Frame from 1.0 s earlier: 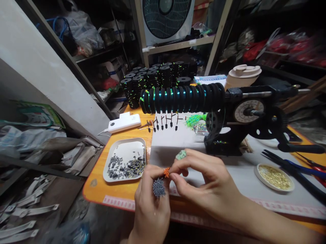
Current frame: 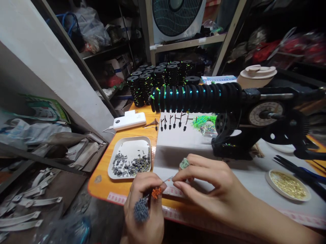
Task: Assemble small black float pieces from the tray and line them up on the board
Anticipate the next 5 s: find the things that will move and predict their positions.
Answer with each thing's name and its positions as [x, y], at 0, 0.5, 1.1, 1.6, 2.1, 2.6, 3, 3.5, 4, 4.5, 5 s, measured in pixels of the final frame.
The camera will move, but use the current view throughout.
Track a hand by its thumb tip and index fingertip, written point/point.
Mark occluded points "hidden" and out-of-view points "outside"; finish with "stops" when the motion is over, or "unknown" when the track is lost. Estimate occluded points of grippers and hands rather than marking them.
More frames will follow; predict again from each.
bunch of orange stopper beads on wires: [156, 192] [157, 199] [172, 200] [124, 177] [141, 151] stops
bunch of grey stopper beads: [142, 210] [146, 222] [164, 222] [107, 195] [130, 147] [170, 173] [173, 177] [162, 174] [164, 177] [160, 187] [162, 188]
left hand: [156, 183]/[161, 187] [155, 184]/[160, 187] [163, 187]/[172, 186] [136, 168]/[138, 172] [137, 150]/[137, 146] [176, 173]/[179, 180] [177, 176]/[177, 175] [174, 176]/[173, 176] [171, 176]/[171, 176] [164, 182]/[161, 192] [163, 183]/[162, 189]
right hand: [181, 180]/[176, 187] [182, 181]/[176, 189] [181, 180]/[180, 188] [190, 171]/[188, 179] [186, 173]/[184, 178] [181, 170]/[177, 174] [184, 176]/[185, 182] [182, 171]/[176, 174] [182, 176]/[180, 183] [181, 179]/[178, 187] [182, 180]/[178, 190]

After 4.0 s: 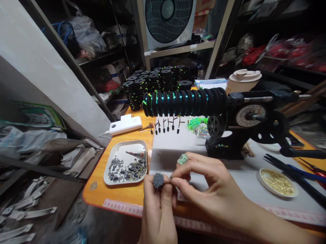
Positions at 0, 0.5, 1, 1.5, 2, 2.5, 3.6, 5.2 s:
bunch of grey stopper beads: [158, 180] [155, 191] [157, 191] [148, 191] [144, 180] [149, 199] [159, 195] [84, 227]
left hand: [165, 180]/[166, 179] [158, 185]/[156, 196] [158, 186]/[157, 193] [152, 184]/[153, 195] [151, 179]/[158, 190] [150, 194]/[156, 195] [160, 189]/[168, 198] [110, 206]/[105, 214]
right hand: [176, 178]/[174, 186] [175, 181]/[172, 190] [175, 183]/[172, 192] [177, 187]/[175, 195] [180, 181]/[175, 188] [179, 183]/[173, 192] [176, 182]/[167, 187] [188, 175]/[176, 179]

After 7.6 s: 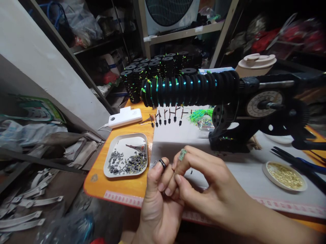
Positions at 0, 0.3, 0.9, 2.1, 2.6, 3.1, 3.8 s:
bunch of grey stopper beads: [150, 171] [150, 175] [152, 182] [142, 173] [132, 181] [122, 191] [163, 168]
small black float piece: [162, 163] [163, 164] [181, 176] hidden hidden [193, 117] [193, 117]
left hand: [163, 162]/[162, 166] [163, 163]/[163, 169] [184, 174]/[177, 175] [167, 170]/[167, 172] unknown
right hand: [180, 179]/[180, 190] [177, 177]/[179, 190] [180, 175]/[180, 180] [199, 183]/[176, 174] [201, 136]/[185, 132] [176, 194]/[170, 200] [175, 165]/[171, 169]

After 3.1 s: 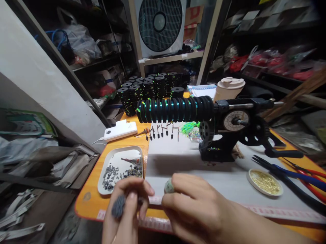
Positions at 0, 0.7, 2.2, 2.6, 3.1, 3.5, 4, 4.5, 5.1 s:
bunch of grey stopper beads: [119, 207] [158, 182] [141, 188] [143, 187] [142, 190] [112, 198] [128, 195] [124, 205] [159, 186]
left hand: [140, 183]/[142, 183] [166, 180]/[173, 192] [149, 188]/[151, 202] [151, 187]/[152, 200] [152, 189]/[154, 191] [134, 192]/[137, 194] [152, 188]/[154, 197] [144, 190]/[150, 187] [182, 173]/[183, 186]
right hand: [169, 206]/[164, 213] [169, 177]/[165, 182] [170, 185]/[166, 192] [170, 185]/[164, 192] [170, 191]/[163, 194] [182, 179]/[177, 186] [174, 178]/[166, 184] [189, 137]/[187, 132] [181, 213]/[189, 222]

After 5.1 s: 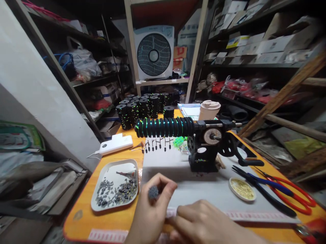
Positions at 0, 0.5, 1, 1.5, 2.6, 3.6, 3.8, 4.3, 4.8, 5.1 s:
bunch of orange stopper beads on wires: [126, 174] [126, 174] [140, 178] [156, 182] [137, 193] [142, 202] [151, 201] [145, 203] [145, 199] [141, 202]
bunch of grey stopper beads: [153, 193] [118, 199] [120, 173] [136, 203] [124, 221] [139, 236] [148, 234] [141, 241] [137, 227] [137, 224]
left hand: [173, 180]/[174, 193] [131, 184]/[138, 186] [124, 172]/[125, 173] [157, 186]/[164, 188] [142, 193]/[147, 205] [149, 198]/[151, 202] [155, 197]/[158, 201] [149, 199]/[152, 202] [158, 192]/[158, 197] [162, 197]/[160, 201]
right hand: [173, 220]/[180, 230] [166, 199]/[163, 205] [168, 186]/[163, 191] [168, 187]/[163, 188] [173, 183]/[166, 188] [169, 191]/[164, 195] [170, 192]/[164, 195] [172, 192]/[168, 198] [171, 190]/[166, 193] [174, 188]/[166, 194]

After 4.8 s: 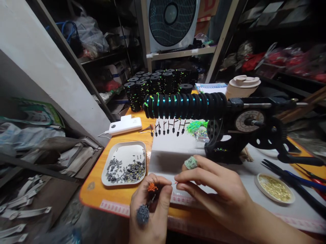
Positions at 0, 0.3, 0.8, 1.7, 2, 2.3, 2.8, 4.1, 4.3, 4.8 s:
bunch of orange stopper beads on wires: [152, 188] [148, 190] [146, 184] [151, 179] [151, 181] [150, 185] [161, 203] [147, 186] [148, 179] [154, 182]
bunch of grey stopper beads: [143, 214] [143, 209] [140, 200] [143, 191] [145, 193] [144, 201] [161, 222] [138, 204] [137, 195] [143, 201]
left hand: [168, 182]/[168, 186] [172, 186]/[169, 190] [174, 184]/[167, 189] [170, 181]/[167, 184] [177, 179]/[173, 186] [176, 183]/[174, 190] [176, 190]/[181, 187] [167, 180]/[167, 186] [168, 179]/[166, 187] [176, 180]/[174, 186]
right hand: [184, 181]/[178, 183] [188, 178]/[178, 184] [188, 184]/[181, 191] [190, 182]/[184, 187] [190, 187]/[186, 191] [193, 184]/[189, 193] [189, 186]/[185, 191] [193, 182]/[184, 177] [190, 183]/[185, 189] [190, 182]/[186, 189]

